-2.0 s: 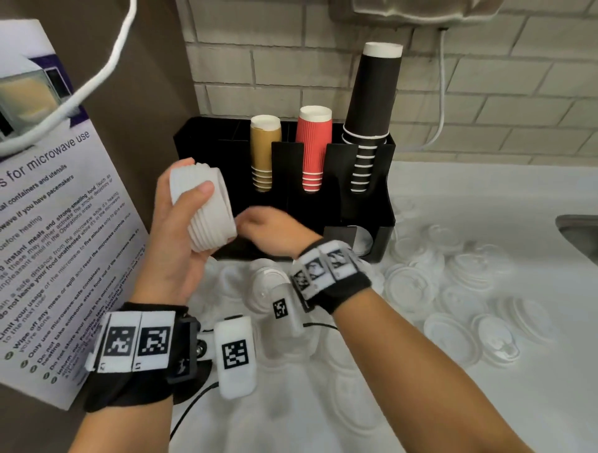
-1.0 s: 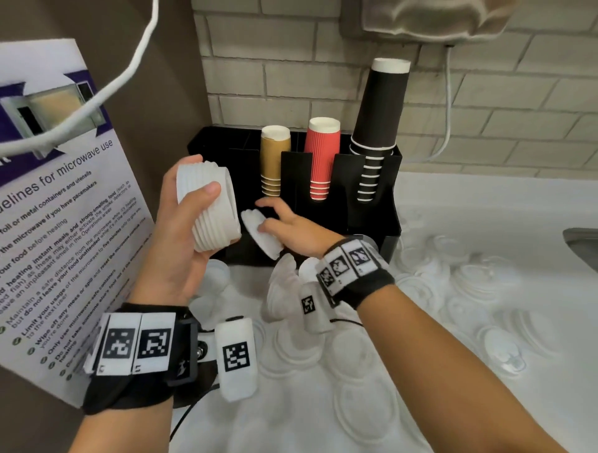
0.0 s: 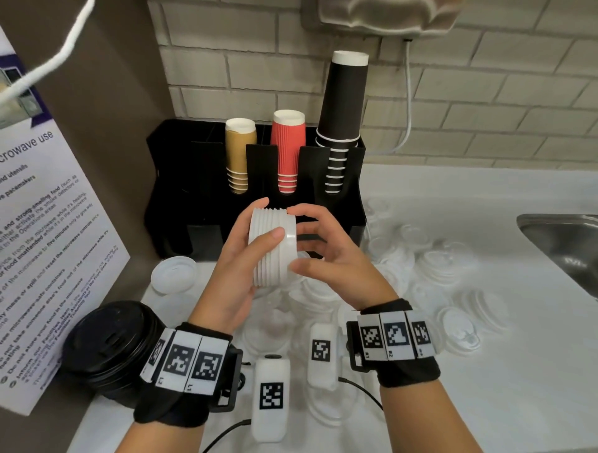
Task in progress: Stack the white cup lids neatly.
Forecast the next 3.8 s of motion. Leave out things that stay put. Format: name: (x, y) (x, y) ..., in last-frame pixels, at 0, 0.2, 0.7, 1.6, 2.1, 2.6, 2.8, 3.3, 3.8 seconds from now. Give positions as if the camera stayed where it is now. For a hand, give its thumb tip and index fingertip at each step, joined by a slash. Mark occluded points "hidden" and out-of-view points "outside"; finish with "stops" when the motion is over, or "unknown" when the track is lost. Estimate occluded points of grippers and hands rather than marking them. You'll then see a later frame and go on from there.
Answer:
stack of white cup lids: (272, 247) (270, 248) (194, 223) (188, 220) (188, 216) (256, 241) (271, 246) (269, 243) (279, 244)
white cup lid: hidden hidden (265, 338) (251, 334) (246, 277) (305, 231) (305, 234) (296, 240) (301, 243)
left hand: (276, 231)/(271, 196) (281, 236)/(272, 201) (195, 209)/(190, 175) (191, 206)/(185, 172) (190, 204)/(186, 170) (268, 231)/(255, 199) (283, 237)/(274, 204) (283, 234)/(271, 201) (286, 232)/(276, 201)
right hand: (288, 262)/(288, 210) (284, 263)/(285, 211) (277, 321)/(272, 320) (262, 358)/(233, 312) (256, 297)/(239, 254) (307, 251)/(304, 198) (309, 259)/(304, 197) (297, 269)/(294, 205) (299, 268)/(297, 204)

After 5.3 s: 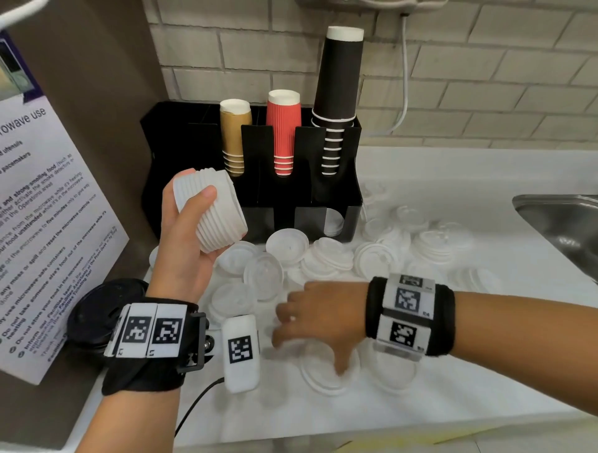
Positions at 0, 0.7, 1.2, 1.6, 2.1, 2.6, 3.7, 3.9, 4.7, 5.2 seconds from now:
stack of white cup lids: (211, 209) (214, 202) (261, 224) (260, 221) (230, 212) (223, 209) (263, 221) (270, 226) (212, 208) (199, 210)
white cup lid: (328, 369) (306, 341) (285, 218) (281, 217) hidden hidden hidden hidden hidden hidden
white cup lid: hidden hidden (299, 305) (299, 305) (299, 305) (295, 309) (298, 215) (302, 220) hidden hidden
white cup lid: (287, 247) (287, 247) (287, 247) (287, 247) (287, 247) (287, 247) (287, 247) (287, 247) (287, 247) (275, 253)
left hand: (211, 194)/(201, 173) (214, 185)/(204, 163) (263, 210)/(261, 182) (261, 207)/(255, 181) (231, 200)/(220, 175) (223, 199)/(213, 172) (272, 215)/(257, 180) (278, 220)/(268, 184) (209, 199)/(200, 176) (197, 200)/(186, 176)
right hand: (335, 369)/(272, 334) (332, 359)/(279, 320) (293, 242)/(280, 184) (283, 246)/(274, 187) (279, 246)/(278, 204) (321, 328)/(283, 286) (298, 230)/(307, 183) (307, 235)/(308, 182) (305, 216)/(299, 219) (278, 243)/(269, 240)

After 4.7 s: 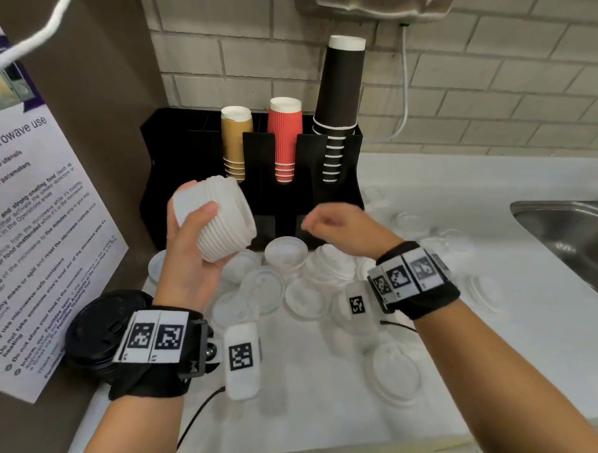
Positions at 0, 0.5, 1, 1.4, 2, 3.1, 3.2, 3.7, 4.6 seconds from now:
stack of white cup lids: (216, 218) (203, 220) (202, 214) (204, 213) (203, 215) (300, 242) (299, 245) (301, 251) (265, 239)
white cup lid: (286, 253) (276, 261) (268, 266) (274, 264) (263, 264) (333, 235) (335, 237) (331, 243) hidden
left hand: (213, 209)/(203, 185) (201, 211)/(188, 185) (200, 205)/(188, 179) (202, 203)/(190, 178) (198, 207)/(188, 181) (311, 241)/(293, 201) (314, 243)/(291, 206) (300, 243)/(293, 215) (236, 227)/(266, 219)
right hand: (308, 225)/(302, 228) (280, 251)/(271, 249) (266, 294)/(261, 257) (284, 271)/(269, 247) (269, 282)/(252, 249) (335, 250)/(330, 198) (334, 253)/(331, 201) (326, 256)/(327, 207) (373, 289)/(362, 275)

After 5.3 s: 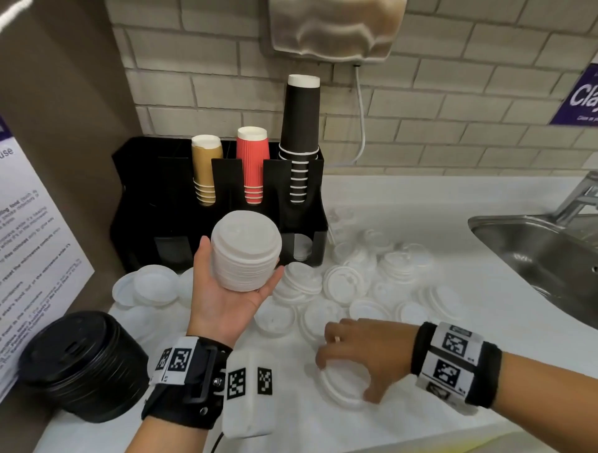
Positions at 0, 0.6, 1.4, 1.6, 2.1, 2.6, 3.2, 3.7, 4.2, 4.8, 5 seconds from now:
stack of white cup lids: (246, 250) (252, 253) (251, 256) (232, 252) (209, 253) (221, 256) (246, 262) (221, 255) (207, 253) (215, 252) (237, 255)
white cup lid: (346, 381) (281, 234) (253, 241) (232, 236) (209, 237) (222, 239) hidden hidden hidden hidden hidden
white cup lid: (303, 277) (303, 277) (303, 277) (303, 277) (286, 276) (260, 226) (252, 244) (219, 237) (203, 235) (212, 232) (234, 236)
white cup lid: hidden hidden hidden hidden hidden (287, 289) (287, 289) (286, 287) (288, 286) (282, 250) (287, 220)
left hand: (210, 238)/(247, 231) (230, 235)/(258, 231) (221, 238)/(252, 234) (201, 239)/(226, 231) (177, 243)/(204, 233) (190, 243)/(215, 235) (227, 244)/(249, 235) (186, 246)/(214, 236) (172, 247)/(205, 234) (184, 247)/(214, 236) (206, 248)/(234, 239)
right hand: (362, 397)/(316, 362) (276, 252)/(279, 202) (253, 244)/(244, 207) (277, 256)/(283, 248) (283, 298)/(279, 264) (245, 269)/(245, 204) (240, 291)/(230, 221) (279, 301)/(277, 263) (292, 297)/(279, 268) (285, 265)/(277, 231) (290, 232)/(291, 200)

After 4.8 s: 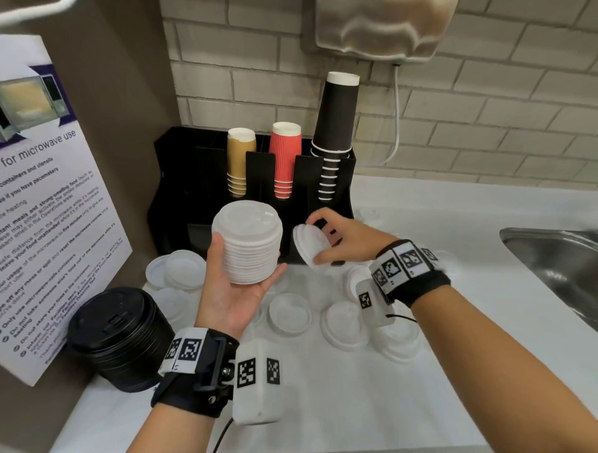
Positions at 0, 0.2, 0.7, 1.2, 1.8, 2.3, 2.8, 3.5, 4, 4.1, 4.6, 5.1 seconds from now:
stack of white cup lids: (248, 242) (268, 247) (305, 265) (305, 266) (289, 252) (297, 251) (324, 263) (302, 255) (298, 255) (294, 254) (295, 252) (287, 242)
white cup lid: (248, 222) (269, 227) hidden hidden hidden hidden hidden hidden hidden hidden hidden hidden
white cup lid: (311, 246) (323, 215) (314, 244) (310, 249) (288, 233) (297, 231) hidden hidden hidden hidden hidden hidden
white cup lid: (346, 325) (346, 325) (346, 325) (346, 325) (337, 324) (354, 228) (333, 235) (305, 234) (301, 234) (297, 233) (298, 231) (289, 220)
white cup lid: hidden hidden hidden hidden hidden (337, 325) (337, 325) (337, 325) (329, 336) (323, 352) (318, 354) (350, 246)
left hand: (220, 234)/(246, 227) (241, 237)/(265, 231) (285, 252)/(305, 246) (282, 252)/(307, 248) (271, 244)/(285, 240) (273, 242)/(291, 238) (315, 265)/(316, 243) (291, 259)/(294, 236) (287, 255)/(288, 238) (275, 250)/(282, 240) (276, 251)/(284, 238) (278, 240)/(280, 228)
right hand: (313, 261)/(306, 226) (323, 228)/(327, 197) (309, 259)/(313, 234) (322, 245)/(321, 219) (344, 349)/(325, 306) (355, 239)/(357, 204) (331, 243)/(318, 222) (343, 262)/(333, 258) (330, 339)/(318, 292) (328, 342)/(319, 290) (327, 383)/(297, 334) (350, 263)/(354, 220)

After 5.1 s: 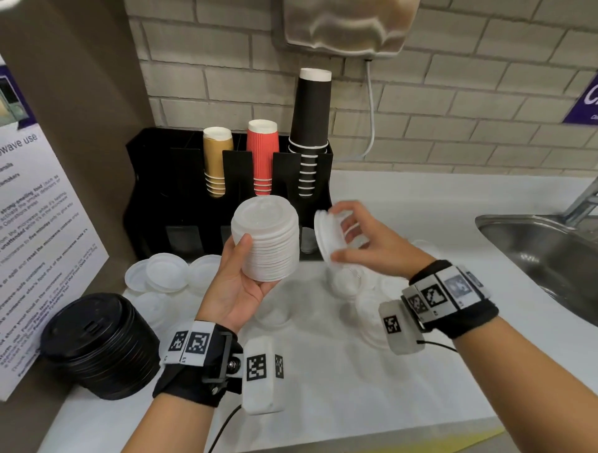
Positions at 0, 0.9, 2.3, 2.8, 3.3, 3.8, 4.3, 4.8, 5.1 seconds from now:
stack of white cup lids: (266, 238) (303, 254) (306, 297) (306, 296) (307, 296) (305, 296) (306, 301) (308, 296) (308, 296)
white cup lid: (328, 239) (304, 230) (306, 279) (305, 279) (306, 279) (301, 281) hidden hidden hidden
white cup lid: hidden hidden (378, 311) (365, 309) (343, 340) stops
white cup lid: hidden hidden hidden (382, 332) (375, 322) (332, 269) (307, 281) stops
left hand: (255, 236)/(259, 225) (284, 241)/(291, 233) (313, 285)/(287, 257) (313, 306)/(288, 267) (314, 306)/(293, 266) (316, 308)/(292, 266) (317, 312)/(296, 270) (319, 303)/(295, 263) (318, 305)/(296, 264)
right hand: (329, 256)/(331, 213) (299, 245)/(295, 218) (363, 313)/(372, 287) (361, 335)/(346, 287) (386, 349)/(361, 305) (331, 287)/(323, 249) (306, 295)/(293, 267) (378, 271)/(382, 257) (387, 302)/(383, 274)

